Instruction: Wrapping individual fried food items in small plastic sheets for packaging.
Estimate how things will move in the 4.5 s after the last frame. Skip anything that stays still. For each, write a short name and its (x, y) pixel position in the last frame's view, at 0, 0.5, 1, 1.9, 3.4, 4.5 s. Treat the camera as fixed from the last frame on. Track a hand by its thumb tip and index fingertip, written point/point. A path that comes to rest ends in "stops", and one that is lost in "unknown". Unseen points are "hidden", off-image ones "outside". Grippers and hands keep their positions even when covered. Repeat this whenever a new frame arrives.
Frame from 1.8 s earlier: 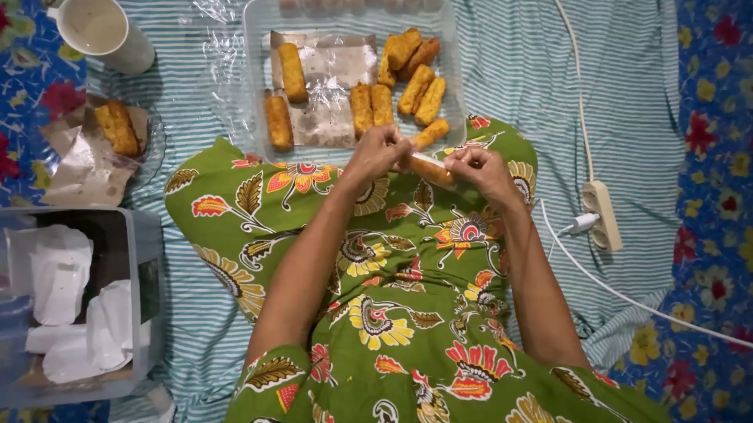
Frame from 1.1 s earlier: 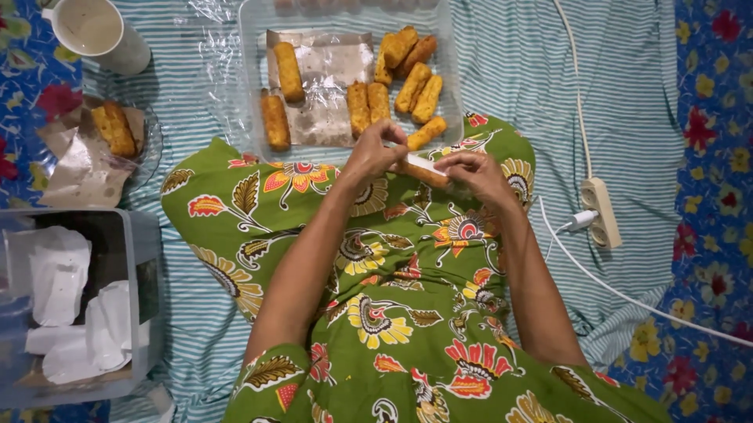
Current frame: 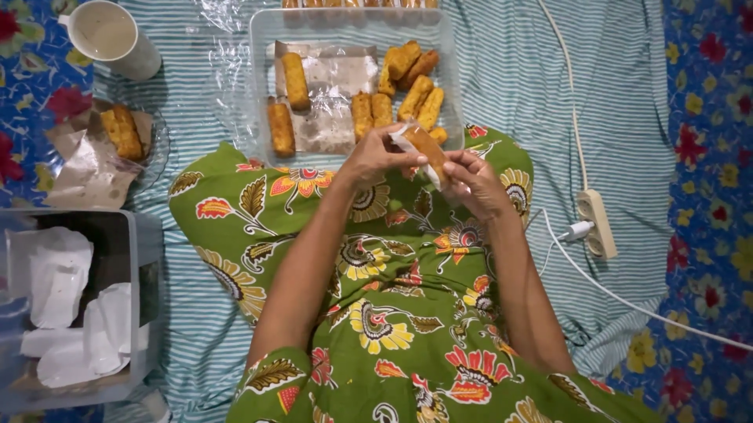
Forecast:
fried roll with white paper liner in clear plastic wrapper: (424, 153) (427, 170) (427, 164) (411, 147) (418, 163) (434, 123)
left hand: (423, 164)/(423, 129) (422, 181)/(423, 151) (417, 150)/(413, 121) (372, 134)/(412, 122) (377, 144)/(408, 142) (396, 110)/(394, 102)
right hand: (445, 165)/(443, 157) (444, 172)/(439, 135) (409, 201)/(420, 150) (387, 179)/(397, 143) (392, 193)/(403, 153) (482, 96)/(433, 94)

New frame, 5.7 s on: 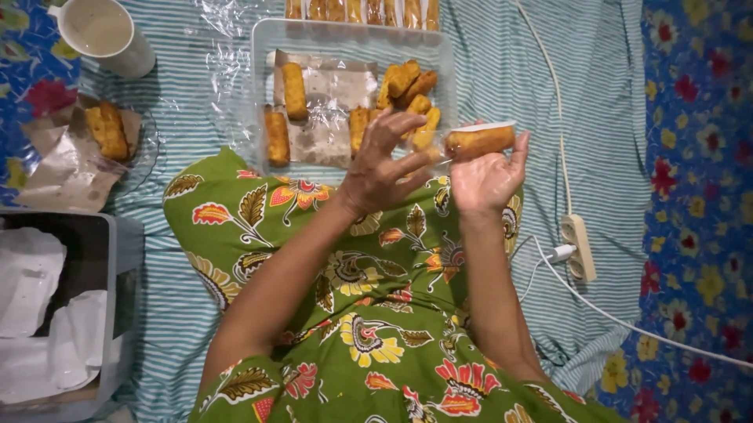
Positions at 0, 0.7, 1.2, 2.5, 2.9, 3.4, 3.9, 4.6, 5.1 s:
fried roll with white paper liner in clear plastic wrapper: (479, 140) (488, 138) (474, 145) (469, 146) (467, 144) (466, 144) stops
left hand: (436, 169)/(430, 158) (417, 149)/(405, 147) (436, 174)/(423, 161) (422, 166)/(426, 140) (429, 162)/(432, 148) (425, 160)/(419, 145) (426, 165)/(422, 150) (422, 164)/(421, 160) (422, 166)/(423, 162)
right hand: (528, 141)/(491, 128) (534, 138)/(501, 126) (518, 143)/(487, 132) (453, 162)/(467, 144) (450, 160)/(468, 140) (444, 164)/(467, 136) (430, 166)/(461, 139) (425, 164)/(455, 138) (425, 162)/(455, 135)

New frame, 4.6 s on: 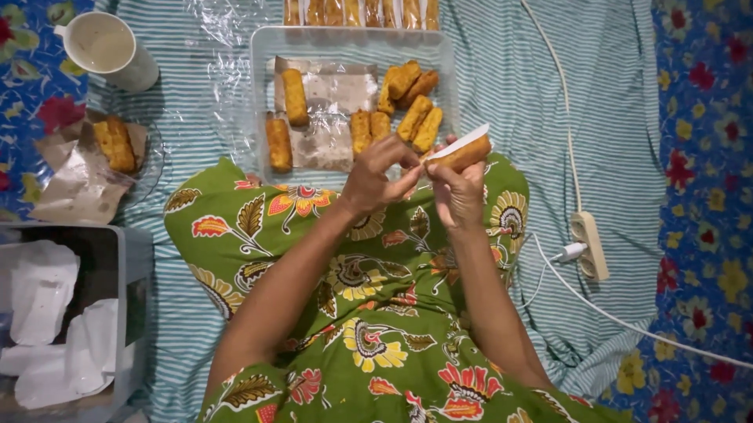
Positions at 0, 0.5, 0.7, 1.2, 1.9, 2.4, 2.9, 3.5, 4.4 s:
fried roll with white paper liner in clear plastic wrapper: (459, 152) (459, 148) (460, 148) (464, 148) (475, 145) (471, 146) (470, 148) (476, 148) (487, 146)
left hand: (421, 168)/(420, 164) (421, 170)/(422, 166) (419, 168)/(419, 168) (424, 170)/(418, 177) (438, 196)/(432, 166) (439, 192)/(434, 167) (431, 174)/(426, 172) (427, 171)/(408, 182) (413, 162)/(412, 160)
right hand: (424, 168)/(454, 140) (424, 166)/(454, 137) (423, 166)/(456, 142) (429, 161)/(457, 139) (440, 156)/(469, 136) (435, 159)/(471, 142) (437, 159)/(465, 137) (447, 155)/(477, 136) (461, 150)/(486, 134)

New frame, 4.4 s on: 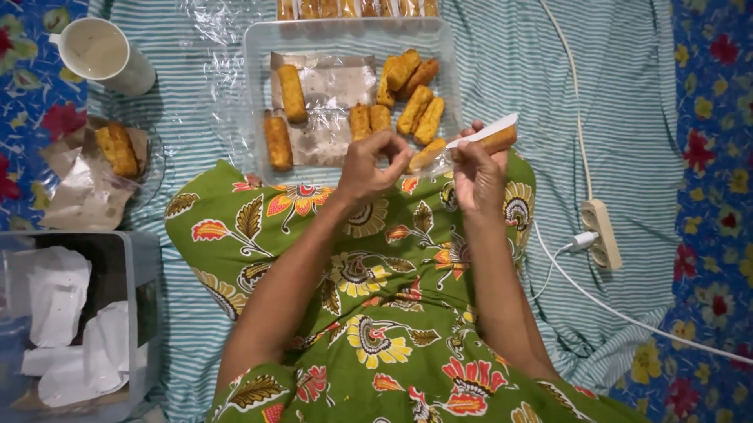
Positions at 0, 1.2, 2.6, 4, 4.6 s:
fried roll with white paper liner in clear plastic wrapper: (487, 137) (464, 145) (455, 149) (462, 143) (470, 143)
left hand: (411, 157)/(410, 155) (417, 163)/(416, 156) (424, 165)/(423, 160) (424, 172)/(425, 171) (425, 170)/(420, 170)
right hand: (460, 143)/(486, 125) (454, 152)/(470, 137) (435, 160)/(460, 144) (426, 164)/(465, 137) (429, 169)/(476, 137)

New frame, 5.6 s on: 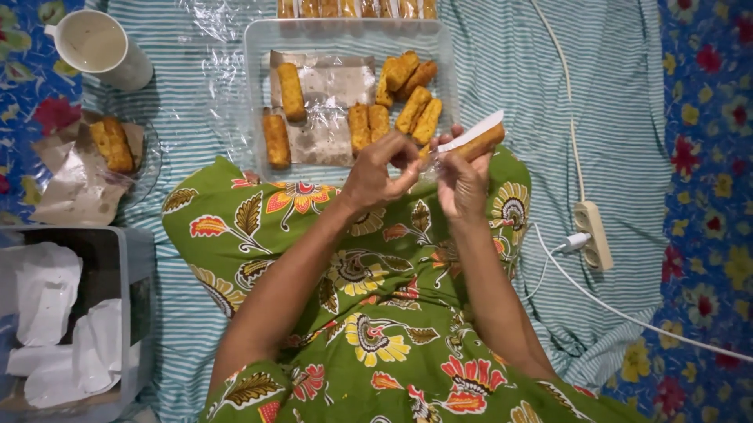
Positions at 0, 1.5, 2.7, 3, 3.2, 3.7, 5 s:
right hand: (437, 159)/(483, 134) (442, 166)/(470, 134) (432, 162)/(477, 137) (433, 164)/(477, 139) (431, 166)/(474, 138) (436, 162)/(480, 137) (450, 165)/(462, 131)

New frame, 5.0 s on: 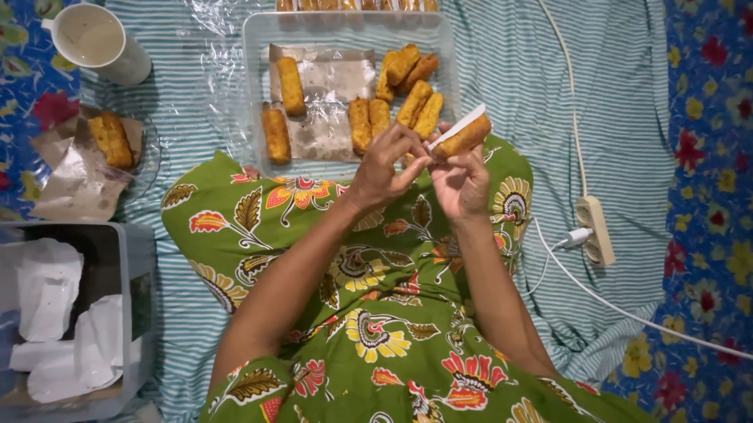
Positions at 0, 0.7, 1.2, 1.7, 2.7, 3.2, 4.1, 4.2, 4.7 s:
right hand: (450, 160)/(462, 126) (429, 164)/(467, 130) (434, 167)/(466, 132) (475, 134)/(446, 124) (460, 137)/(448, 126) (448, 152)/(454, 135) (472, 132)/(453, 129) stops

